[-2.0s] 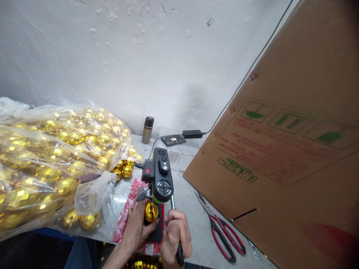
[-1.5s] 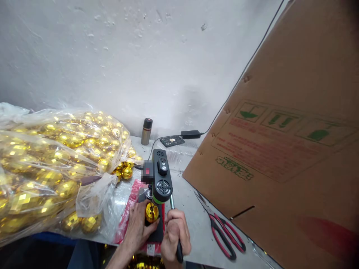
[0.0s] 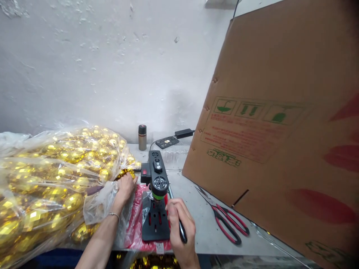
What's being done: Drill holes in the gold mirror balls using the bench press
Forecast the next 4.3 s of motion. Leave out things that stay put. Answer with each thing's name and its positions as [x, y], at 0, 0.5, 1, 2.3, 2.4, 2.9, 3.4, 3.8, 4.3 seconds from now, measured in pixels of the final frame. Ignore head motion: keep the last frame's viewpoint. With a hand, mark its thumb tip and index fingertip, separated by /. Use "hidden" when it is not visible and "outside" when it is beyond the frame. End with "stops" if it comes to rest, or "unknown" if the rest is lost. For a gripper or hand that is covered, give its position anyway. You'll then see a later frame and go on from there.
gold mirror ball: [134, 191] [141, 207] [152, 214] stops
black-handled drill press lever: [179, 223] [183, 211] [182, 217] [189, 244] [189, 244] [190, 244] [188, 240] [182, 239] [192, 214]
left hand: [135, 177]/[133, 176] [139, 197]/[140, 197] [154, 217]/[150, 204] [157, 221]/[155, 207] [157, 221]/[155, 207] [157, 221]/[155, 206] [157, 221]/[155, 206] [158, 220]/[155, 205] [157, 220]/[155, 203]
right hand: [174, 205]/[166, 218] [174, 192]/[171, 213] [173, 198]/[170, 217] [175, 215]/[168, 227] [175, 214]/[168, 226] [175, 215]/[167, 227] [176, 212]/[167, 227] [173, 217]/[164, 226] [173, 196]/[168, 212]

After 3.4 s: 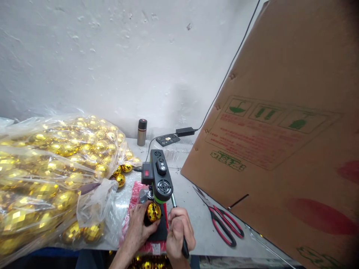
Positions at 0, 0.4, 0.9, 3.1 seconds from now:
black-handled drill press lever: [182, 236] [176, 235] [187, 212] [188, 242]
right hand: [179, 218]/[168, 232] [175, 222]/[164, 230] [178, 202]/[172, 219] unknown

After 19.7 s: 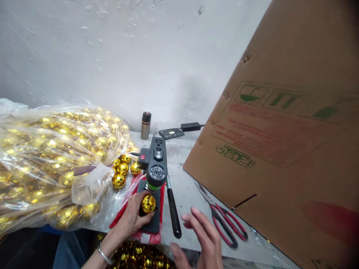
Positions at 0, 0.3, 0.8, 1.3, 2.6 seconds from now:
gold mirror ball: [148, 203] [149, 203] [151, 205] [150, 205] [144, 229]
black-handled drill press lever: [173, 212] [172, 222] [168, 219] [168, 220] [173, 221]
left hand: [150, 212]/[150, 194] [151, 213]/[150, 197] [151, 215]/[152, 196] [152, 214]/[152, 196] [148, 238]/[142, 211]
right hand: [176, 237]/[184, 218] [160, 211]/[157, 216] [167, 210]/[157, 225] [166, 211]/[157, 227] [168, 201]/[157, 216]

